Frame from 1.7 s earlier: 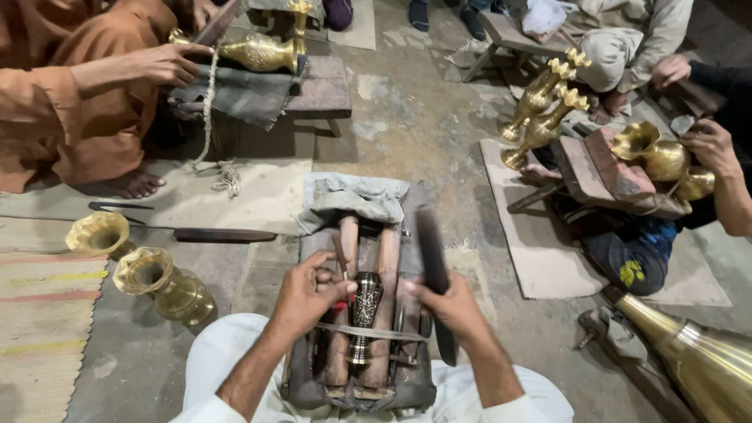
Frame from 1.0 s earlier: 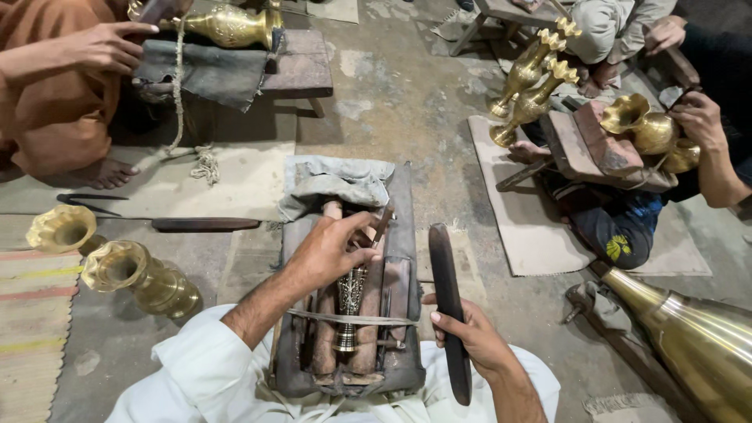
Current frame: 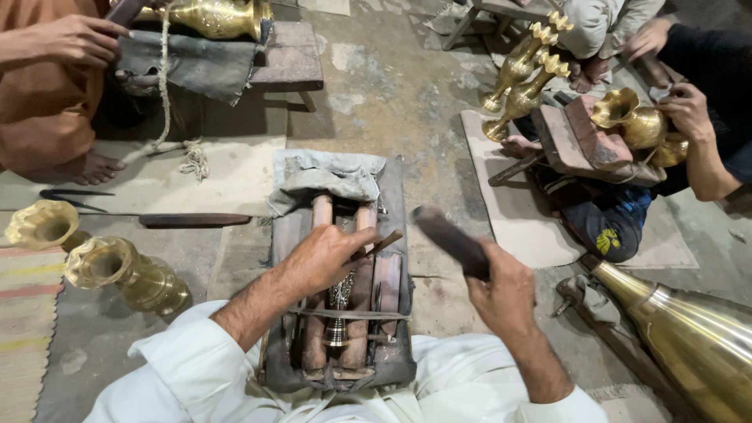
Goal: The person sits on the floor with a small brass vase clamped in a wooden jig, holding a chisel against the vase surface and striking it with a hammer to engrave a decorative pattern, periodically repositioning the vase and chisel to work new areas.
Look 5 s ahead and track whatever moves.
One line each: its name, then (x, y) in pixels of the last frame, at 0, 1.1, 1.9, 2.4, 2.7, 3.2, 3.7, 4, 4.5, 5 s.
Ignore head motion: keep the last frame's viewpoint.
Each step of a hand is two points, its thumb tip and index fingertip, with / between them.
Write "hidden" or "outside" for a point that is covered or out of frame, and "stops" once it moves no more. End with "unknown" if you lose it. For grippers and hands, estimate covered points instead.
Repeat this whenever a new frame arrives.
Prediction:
dark wooden striking stick: (468, 253) (474, 227) (473, 215) (463, 228) (462, 225) (421, 225) (356, 251) (366, 247) (440, 293) (460, 272)
thin metal chisel: (376, 248) (367, 247) (363, 242) (360, 241) (355, 241) (330, 234) (293, 287) (308, 271) (350, 232) (381, 243)
left hand: (361, 264)/(374, 237) (359, 262)/(367, 235) (357, 262)/(362, 236) (355, 261)/(358, 236) (353, 260)/(352, 236) (344, 258)/(339, 237) (303, 308)/(297, 287) (307, 288)/(303, 270) (352, 257)/(346, 226) (376, 262)/(376, 237)
right hand: (469, 266)/(472, 239) (464, 245)/(477, 218) (459, 229)/(476, 207) (471, 239)/(455, 217) (467, 238)/(454, 211) (419, 236)/(412, 210) (337, 274)/(349, 253) (346, 272)/(353, 253) (426, 296)/(420, 281) (442, 284)/(448, 267)

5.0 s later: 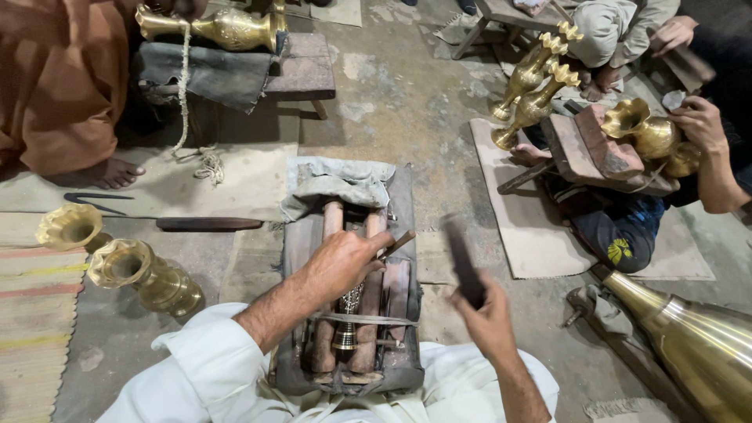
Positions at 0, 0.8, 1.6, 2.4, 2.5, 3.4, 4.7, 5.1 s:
dark wooden striking stick: (469, 280) (495, 255) (478, 261) (469, 243) (473, 225) (456, 231) (453, 295) (480, 261)
thin metal chisel: (390, 249) (391, 251) (382, 254) (370, 249) (369, 252) (348, 253) (373, 240) (385, 248)
left hand: (384, 268)/(385, 243) (378, 266)/(386, 244) (367, 270)/(376, 248) (364, 269)/(366, 245) (362, 268)/(367, 246) (349, 265)/(353, 244) (372, 264)/(370, 241) (371, 266)/(379, 242)
right hand: (450, 291)/(456, 275) (478, 277)/(485, 249) (480, 266)/(483, 242) (473, 256)/(467, 226) (475, 250)/(469, 219) (462, 244)/(447, 218) (440, 296)/(434, 282) (452, 278)/(467, 262)

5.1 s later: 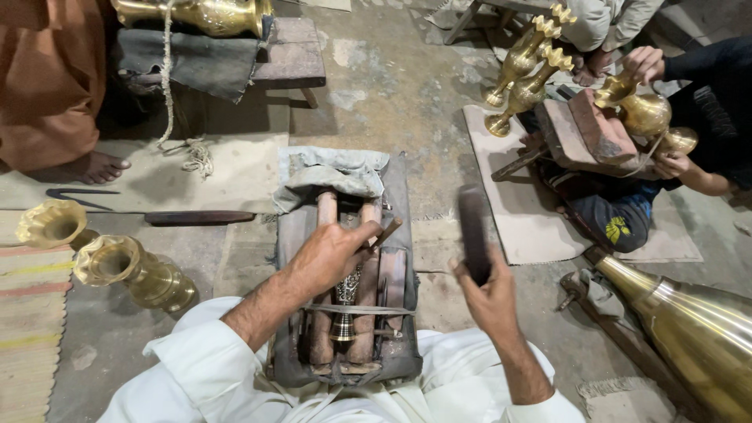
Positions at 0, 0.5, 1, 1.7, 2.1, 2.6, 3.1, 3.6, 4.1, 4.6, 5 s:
dark wooden striking stick: (476, 249) (473, 248) (475, 245) (472, 236) (462, 215) (376, 243) (385, 250) (443, 272) (474, 245) (478, 243) (473, 227)
thin metal chisel: (381, 239) (382, 242) (378, 243) (369, 244) (360, 244) (300, 260) (293, 259) (376, 238) (380, 243) (376, 243) (371, 241)
left hand: (367, 256)/(374, 232) (365, 260)/(372, 239) (361, 263)/(370, 239) (362, 260)/(365, 239) (354, 260)/(360, 237) (318, 279)/(311, 263) (306, 285)/(300, 262) (371, 256)/(371, 233) (361, 260)/(371, 239) (353, 259)/(367, 240) (361, 258)/(364, 238)
right hand: (448, 267)/(463, 250) (473, 253)/(477, 223) (476, 253)/(475, 226) (475, 244)/(470, 213) (471, 237)/(463, 207) (361, 269)/(375, 244) (364, 272)/(374, 261) (430, 279)/(427, 258) (472, 259)/(465, 220) (475, 251)/(470, 216) (474, 249)/(465, 214)

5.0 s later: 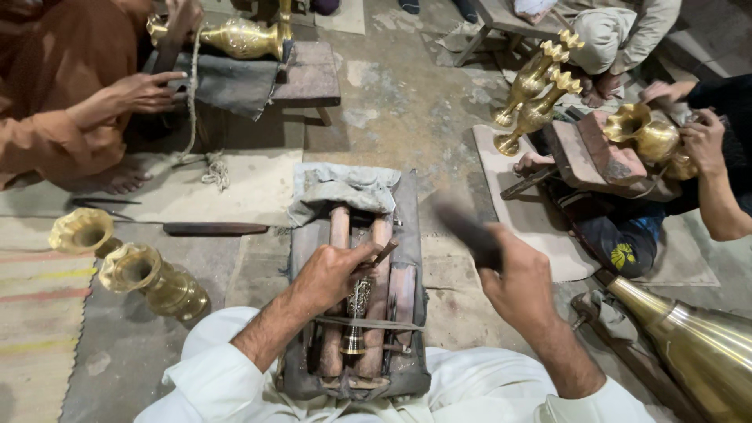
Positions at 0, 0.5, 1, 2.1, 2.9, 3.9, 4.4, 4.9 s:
dark wooden striking stick: (482, 244) (469, 232) (461, 226) (450, 222) (416, 315) (394, 275) (377, 273) (375, 261)
thin metal chisel: (381, 256) (373, 255) (367, 258) (358, 255) (319, 295) (328, 312) (325, 317) (323, 299)
grey holding strap: (364, 323) (364, 323) (364, 323) (364, 323) (363, 321) (350, 300) (345, 300) (343, 288)
left hand: (371, 272)/(374, 253) (370, 272)/(370, 251) (365, 270)/(365, 254) (359, 271)/(356, 253) (316, 316)/(318, 290) (348, 328)/(340, 311) (346, 331)/(337, 315) (343, 315)/(333, 299)
right hand: (483, 266)/(475, 232) (479, 255)/(468, 222) (474, 249)/(460, 222) (456, 237)/(442, 216) (403, 336)/(413, 329) (368, 296)/(382, 260) (355, 295)/(369, 257) (353, 284)/(371, 248)

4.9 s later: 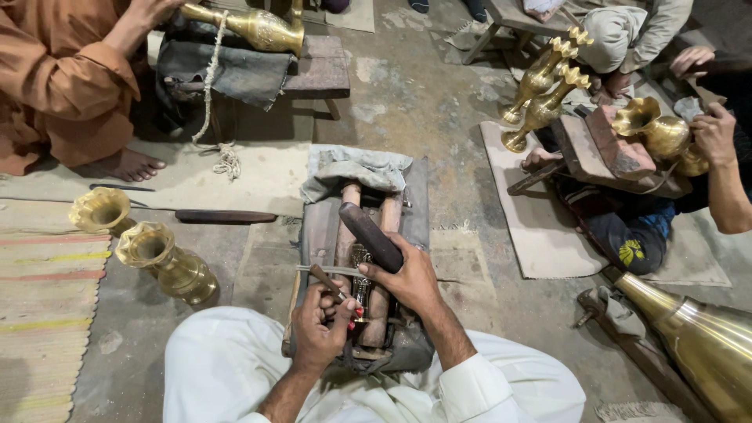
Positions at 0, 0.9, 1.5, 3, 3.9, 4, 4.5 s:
dark wooden striking stick: (382, 248) (433, 290) (434, 258) (447, 298) (485, 272) (481, 285) (485, 275)
thin metal chisel: (330, 286) (293, 270) (321, 226) (387, 269) (393, 279) stops
grey holding strap: (350, 271) (361, 284) (369, 244) (361, 264) stops
left hand: (350, 301)/(340, 286) (302, 278)/(302, 273) (336, 241)/(332, 233) (384, 291)/(384, 263) (386, 295)/(390, 274) (382, 296)/(386, 275) (376, 294)/(380, 275)
right hand: (360, 270)/(378, 236) (412, 311)/(418, 292) (419, 276)/(428, 269) (437, 301)/(431, 283) (484, 298)/(479, 264) (483, 297)/(477, 264) (484, 285)/(476, 252)

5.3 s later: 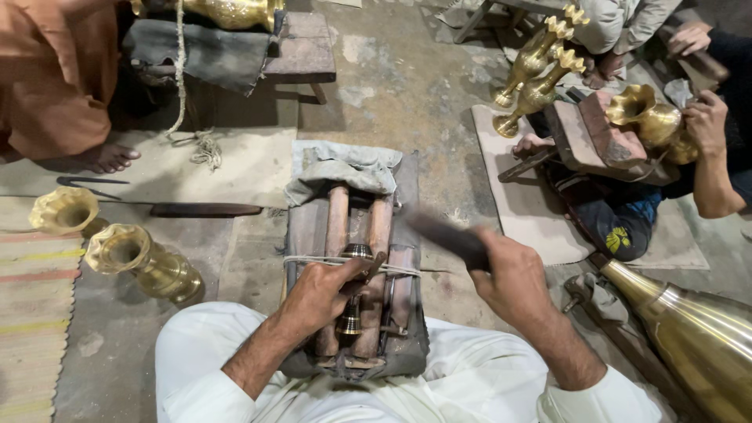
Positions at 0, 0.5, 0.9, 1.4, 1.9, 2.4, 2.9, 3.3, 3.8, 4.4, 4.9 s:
dark wooden striking stick: (465, 247) (472, 250) (469, 245) (466, 240) (449, 262) (412, 301) (411, 302) (429, 318) (439, 325) (443, 311) (465, 273)
thin metal chisel: (371, 271) (366, 271) (363, 273) (359, 272) (262, 247) (264, 249) (266, 252) (268, 254) (342, 266) (380, 272) (385, 277)
left hand: (357, 288)/(370, 263) (360, 290)/(364, 262) (361, 291)/(362, 264) (360, 292)/(357, 267) (277, 258)/(271, 247) (312, 253)/(311, 240) (311, 262)/(309, 251) (277, 259)/(281, 245) (349, 285)/(350, 259) (374, 299)/(374, 269) (374, 300)/(377, 272)
right hand: (477, 268)/(465, 240) (473, 260)/(456, 229) (471, 252)/(454, 226) (464, 242)/(447, 221) (444, 285)/(442, 265) (399, 324)/(402, 313) (397, 324)/(399, 312) (407, 322)/(411, 312) (422, 327)/(416, 320) (430, 328)/(427, 307) (470, 291)/(463, 256)

